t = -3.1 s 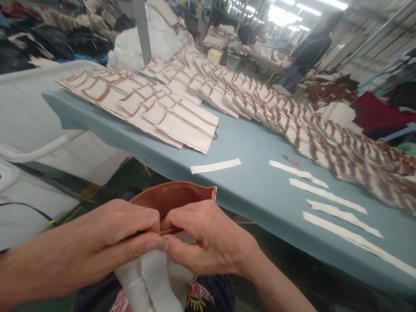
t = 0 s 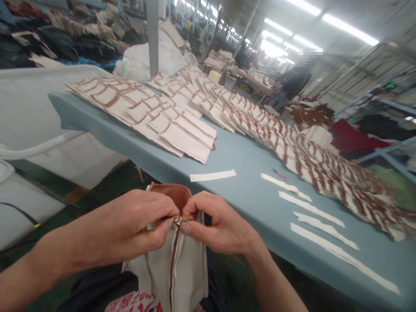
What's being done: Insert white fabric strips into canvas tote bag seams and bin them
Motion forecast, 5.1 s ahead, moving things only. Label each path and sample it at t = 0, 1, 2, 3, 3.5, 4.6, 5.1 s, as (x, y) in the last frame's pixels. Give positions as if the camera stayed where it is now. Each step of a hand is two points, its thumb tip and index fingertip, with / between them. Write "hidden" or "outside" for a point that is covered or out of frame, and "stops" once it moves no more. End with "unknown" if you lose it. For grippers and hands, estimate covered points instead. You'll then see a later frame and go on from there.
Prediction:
cream canvas tote bag with brown lining: (169, 254) (163, 248) (146, 246) (161, 254) (165, 255) (158, 253) (143, 268)
left hand: (164, 217)/(161, 234) (171, 215)/(159, 237) (167, 210)/(163, 232) (177, 223)/(159, 236) (176, 221)/(167, 240) (165, 211)/(145, 235) (152, 207)/(128, 240)
right hand: (173, 227)/(188, 229) (175, 220)/(183, 213) (174, 213)/(173, 221) (160, 229)/(182, 227) (173, 224)/(188, 230) (173, 218)/(174, 199) (128, 251)/(164, 229)

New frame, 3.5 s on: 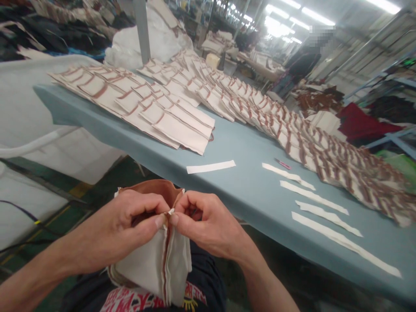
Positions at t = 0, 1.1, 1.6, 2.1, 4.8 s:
cream canvas tote bag with brown lining: (153, 251) (143, 250) (127, 267) (125, 269) (137, 265)
left hand: (165, 216)/(157, 235) (151, 206)/(130, 231) (136, 202)/(111, 237) (134, 225)/(121, 245) (157, 211)/(145, 241)
right hand: (161, 219)/(179, 224) (156, 214)/(158, 193) (111, 249)/(152, 224) (107, 261)/(154, 231) (147, 229)/(178, 233)

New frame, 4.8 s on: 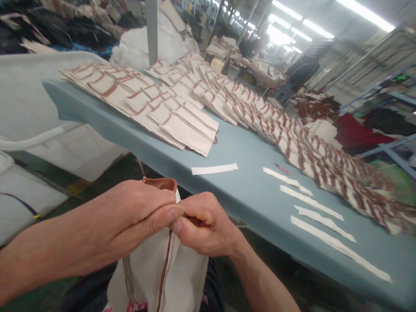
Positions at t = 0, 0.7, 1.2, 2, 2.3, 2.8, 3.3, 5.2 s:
cream canvas tote bag with brown lining: (158, 257) (167, 253) (148, 237) (169, 236) (171, 236) (170, 241) (171, 239) (167, 245)
left hand: (177, 208)/(163, 235) (199, 223)/(162, 229) (150, 190)/(130, 210) (171, 210)/(169, 225) (173, 207)/(169, 227) (178, 213)/(165, 237) (176, 216)/(167, 235) (172, 220)/(164, 238)
right hand: (165, 225)/(192, 230) (184, 225)/(202, 238) (204, 210)/(209, 215) (187, 216)/(187, 217) (185, 219)/(189, 215) (162, 240)/(189, 218) (176, 228)/(188, 222) (178, 223)/(185, 226)

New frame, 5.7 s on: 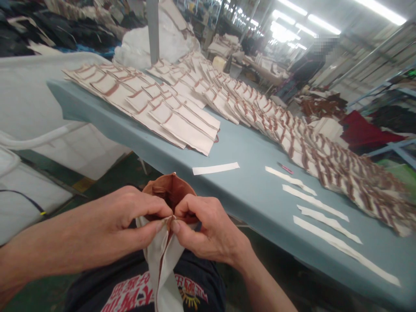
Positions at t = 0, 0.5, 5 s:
right hand: (170, 225)/(182, 227) (169, 221)/(185, 220) (174, 199)/(184, 192)

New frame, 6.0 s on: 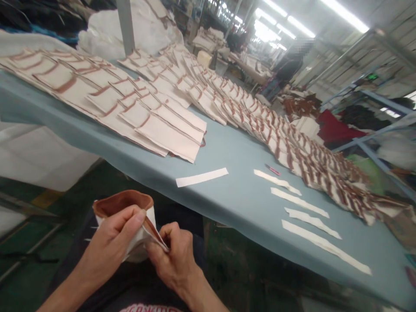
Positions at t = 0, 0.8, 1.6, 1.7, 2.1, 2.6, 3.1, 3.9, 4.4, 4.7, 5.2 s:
cream canvas tote bag with brown lining: (133, 227) (138, 224) (154, 266) (155, 270) (161, 280) (166, 279) (146, 292) (164, 301) (168, 298) (171, 293) (159, 300)
white fabric strip: (202, 178) (207, 173) (195, 222) (192, 240) (202, 241) (202, 230) (182, 207) (213, 244) (223, 253) (222, 248) (205, 258)
left hand: (147, 210)/(140, 236) (158, 209)/(154, 210) (169, 236)/(162, 235) (170, 243)/(165, 235) (192, 255)/(167, 276) (187, 264)/(165, 274) (161, 235)/(158, 249) (196, 276)/(185, 273) (196, 289)/(171, 290) (192, 283)/(169, 289) (167, 300)/outside
right hand: (151, 243)/(160, 242) (188, 176)/(188, 183) (196, 207)/(188, 213) (198, 215)/(189, 216) (213, 191)/(203, 199) (231, 144)/(218, 160) (224, 141)/(217, 160) (231, 147)/(223, 156) (257, 169)/(247, 165) (260, 169)/(247, 167) (253, 174)/(236, 187)

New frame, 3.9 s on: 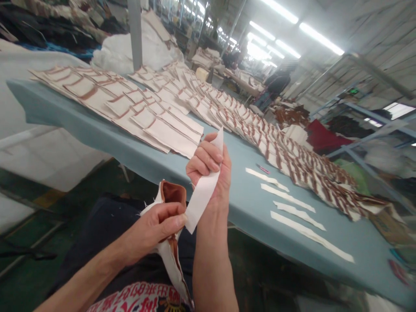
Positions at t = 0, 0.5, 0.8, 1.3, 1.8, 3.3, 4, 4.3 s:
cream canvas tote bag with brown lining: (170, 238) (173, 238) (174, 237) (166, 237) (161, 235) (139, 229) (133, 232) (132, 234)
white fabric strip: (204, 188) (211, 196) (211, 197) (200, 208) (171, 210) (149, 245) (145, 255) (144, 258)
left hand: (193, 218)/(184, 228) (193, 226)/(174, 241) (190, 225)/(172, 242) (174, 230)/(163, 252) (170, 218)/(165, 229) (147, 204)/(131, 241) (144, 244)/(133, 258) (144, 248)/(132, 262)
right hand: (216, 130)/(211, 137) (233, 146)/(229, 146) (237, 149)/(230, 150) (237, 160)/(224, 170) (186, 220)/(188, 209) (144, 243)/(155, 255) (142, 257)/(151, 262) (138, 262)/(148, 266)

